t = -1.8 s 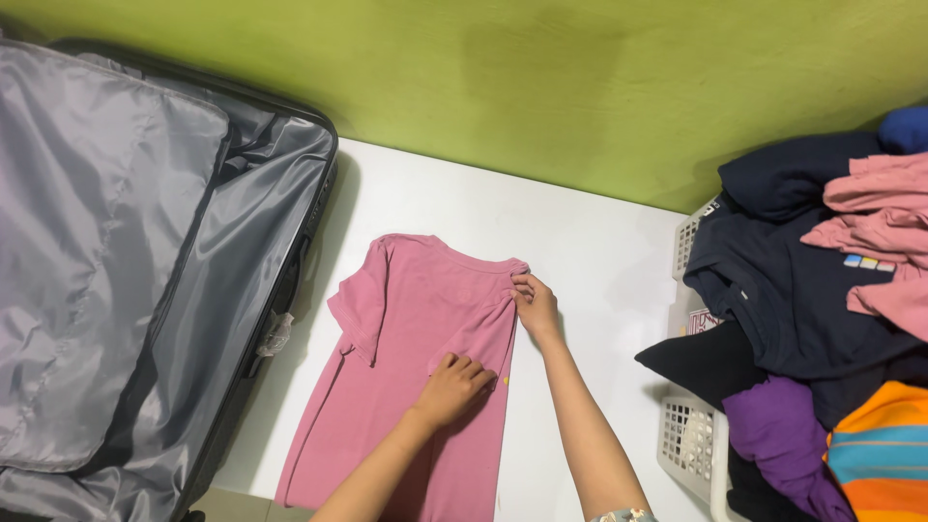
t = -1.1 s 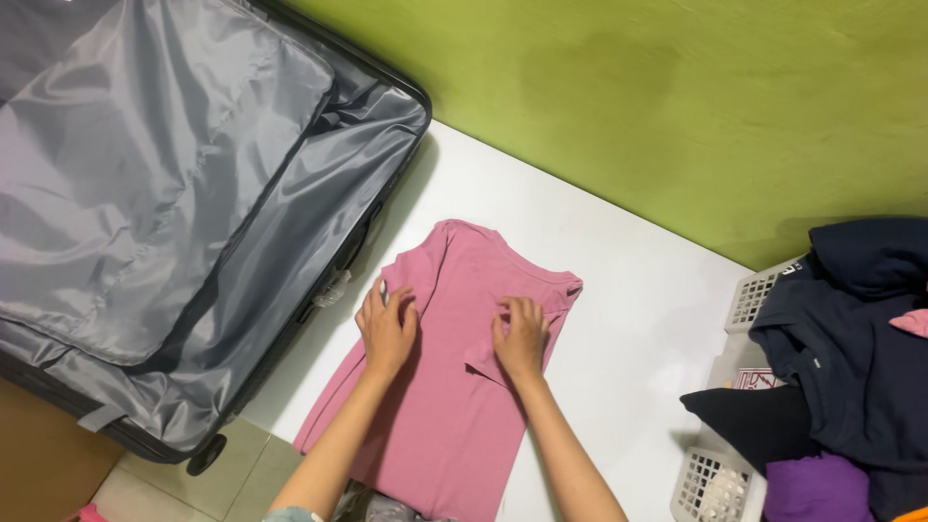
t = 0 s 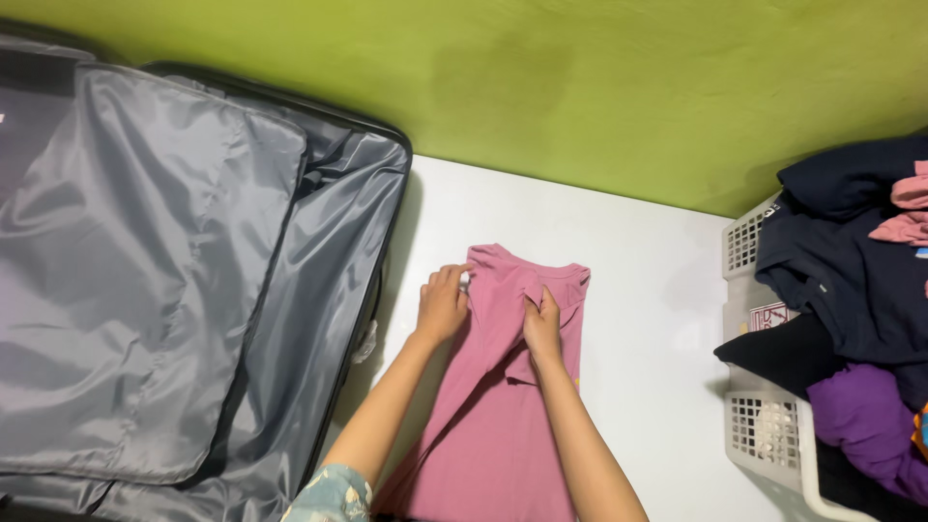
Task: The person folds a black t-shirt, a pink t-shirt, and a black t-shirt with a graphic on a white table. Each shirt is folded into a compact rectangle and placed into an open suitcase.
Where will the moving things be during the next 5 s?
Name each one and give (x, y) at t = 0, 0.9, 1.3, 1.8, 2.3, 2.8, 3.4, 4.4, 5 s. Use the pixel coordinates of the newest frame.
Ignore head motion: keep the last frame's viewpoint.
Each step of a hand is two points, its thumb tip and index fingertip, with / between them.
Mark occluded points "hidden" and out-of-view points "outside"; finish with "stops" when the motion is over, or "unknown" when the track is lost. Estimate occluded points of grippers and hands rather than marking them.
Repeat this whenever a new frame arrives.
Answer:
pink t-shirt with lettering and yellow hearts: (496, 391) (517, 378) (516, 386) (514, 382) (513, 384) (524, 383) (525, 387) (520, 384) (522, 376)
left hand: (461, 296)/(470, 268) (492, 258)/(483, 248) (486, 252)/(477, 271) (493, 276)/(493, 249) (471, 345)/(475, 332) (457, 463)/(433, 455) (500, 488)/(502, 462) (472, 499)/(459, 487) (465, 513)/(463, 497)
right hand: (526, 296)/(521, 288) (566, 321)/(568, 311) (496, 361)/(489, 342) (489, 383)/(484, 347) (496, 381)/(493, 359) (488, 435)/(492, 420) (496, 517)/(499, 496) (520, 518)/(532, 516) (541, 509)/(569, 478)

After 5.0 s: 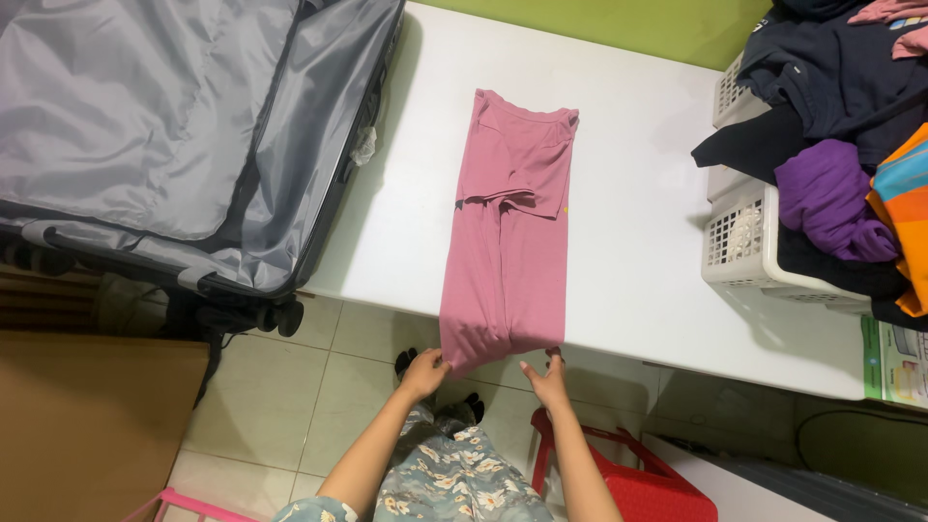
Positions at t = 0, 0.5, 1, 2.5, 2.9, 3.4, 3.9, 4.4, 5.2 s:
pink t-shirt with lettering and yellow hearts: (509, 246) (505, 265) (510, 286) (502, 235) (504, 231) (502, 240) (520, 159) (541, 88) (513, 203)
left hand: (451, 363)/(450, 353) (446, 387)/(444, 385) (454, 392)/(456, 369) (469, 156)/(477, 158) (481, 153)/(476, 155) (487, 162)/(462, 138) (500, 89)/(493, 87) (491, 103)/(493, 76) (462, 248)/(443, 255)
right hand: (520, 361)/(548, 340) (530, 407)/(531, 393) (564, 417)/(579, 377) (567, 206)/(555, 189) (552, 179)/(555, 189) (546, 184)/(556, 190) (578, 131)/(586, 128) (588, 157)/(599, 131) (538, 271)/(555, 285)

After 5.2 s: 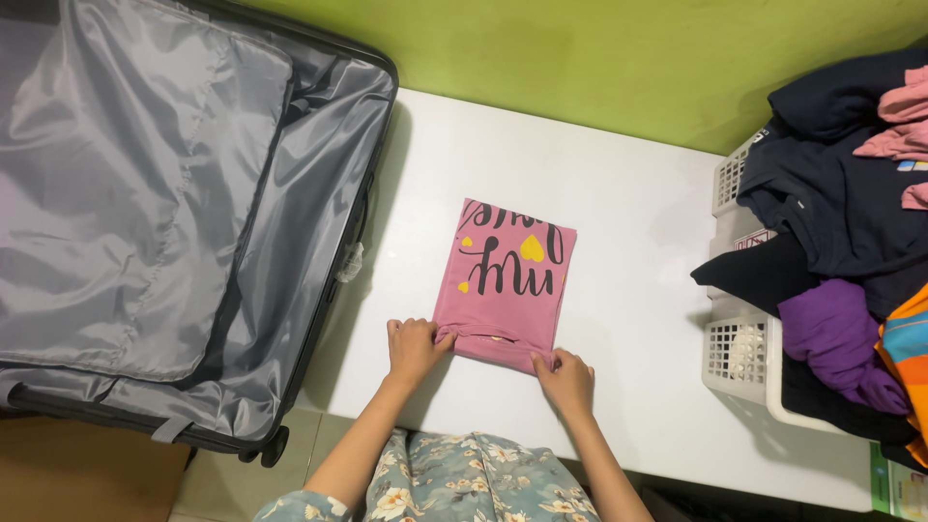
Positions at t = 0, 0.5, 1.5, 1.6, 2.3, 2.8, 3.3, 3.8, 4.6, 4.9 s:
pink t-shirt with lettering and yellow hearts: (505, 287) (504, 285) (507, 273) (509, 272) (504, 262) (507, 254) (500, 244) (497, 233) (509, 294) (515, 330)
left hand: (453, 338)/(433, 344) (441, 358)/(447, 336) (462, 338)/(468, 313) (462, 326)/(472, 304) (474, 294)/(483, 282) (493, 273)/(492, 265) (495, 268)/(501, 252) (504, 239)/(512, 223) (510, 280)/(517, 285) (513, 316)/(521, 315)
right hand: (533, 359)/(550, 373) (526, 371)/(530, 351) (525, 339)/(532, 323) (531, 326)/(536, 316) (519, 304)/(519, 292) (516, 292)/(519, 273) (516, 254)/(520, 246) (508, 257)/(523, 229) (520, 302)/(521, 304) (537, 335)/(533, 330)

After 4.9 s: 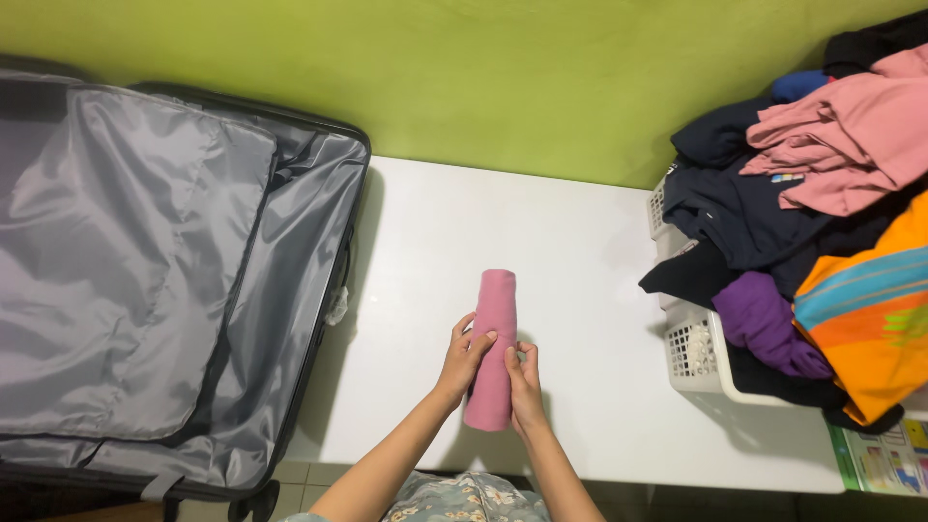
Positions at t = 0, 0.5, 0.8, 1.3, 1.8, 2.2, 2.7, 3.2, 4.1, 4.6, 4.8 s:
pink t-shirt with lettering and yellow hearts: (493, 348) (474, 472) outside outside outside outside outside outside outside outside outside
left hand: (490, 334)/(497, 335) (484, 428)/(459, 385) (459, 482)/(433, 434) outside/(299, 490) outside outside/(22, 435) outside outside (51, 327)/(38, 304) (38, 337)/(26, 302) (34, 327)/(31, 305)
right hand: (512, 349)/(509, 348) (503, 430)/(509, 404) (474, 484)/(480, 438) outside/(347, 479) outside/(179, 484) (38, 471)/(61, 411) outside outside outside outside outside

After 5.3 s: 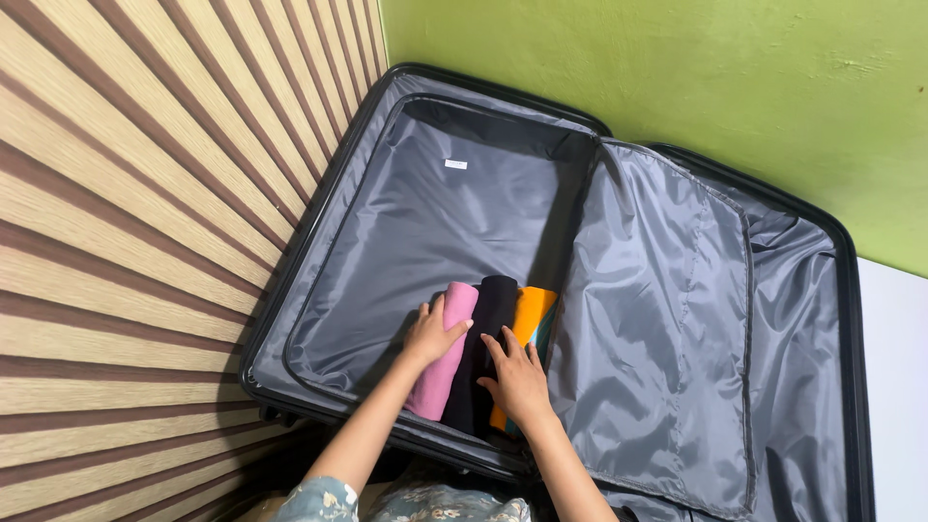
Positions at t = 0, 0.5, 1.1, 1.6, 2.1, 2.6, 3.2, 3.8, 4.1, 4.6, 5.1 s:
pink t-shirt with lettering and yellow hearts: (444, 349) (463, 354) stops
left hand: (468, 326)/(439, 294) (475, 374)/(456, 322) (552, 437)/(548, 377) outside outside outside outside outside outside outside outside
right hand: (482, 383)/(485, 333) (485, 389)/(487, 337) (556, 450)/(570, 395) outside outside outside outside outside outside outside outside

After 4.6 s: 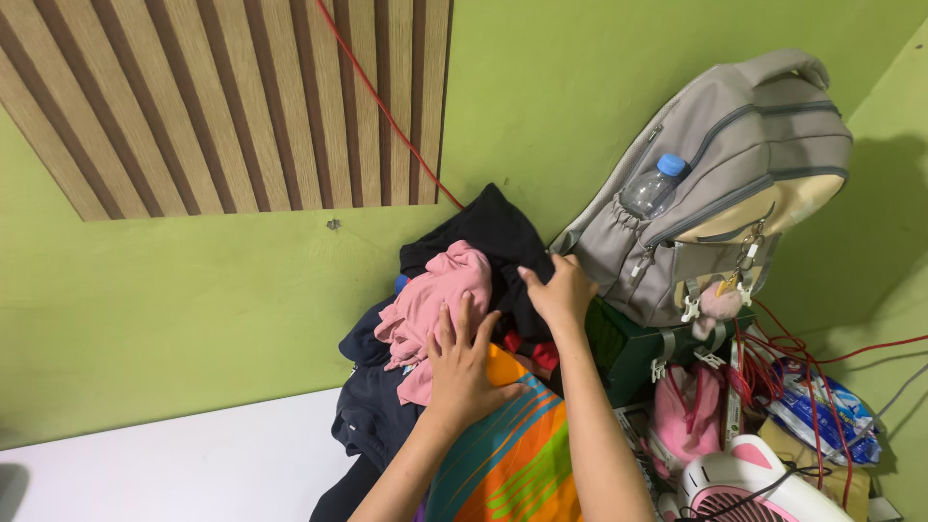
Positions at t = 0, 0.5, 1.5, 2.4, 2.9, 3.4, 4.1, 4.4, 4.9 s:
black t-shirt with number graphic: (502, 246) (548, 233) outside outside outside hidden outside outside outside
left hand: (520, 394)/(495, 314) (518, 385)/(475, 304) (283, 482)/(285, 491) outside outside outside outside outside outside
right hand: (522, 270)/(553, 256) (619, 250)/(645, 242) (478, 480)/(473, 493) outside outside outside outside outside outside

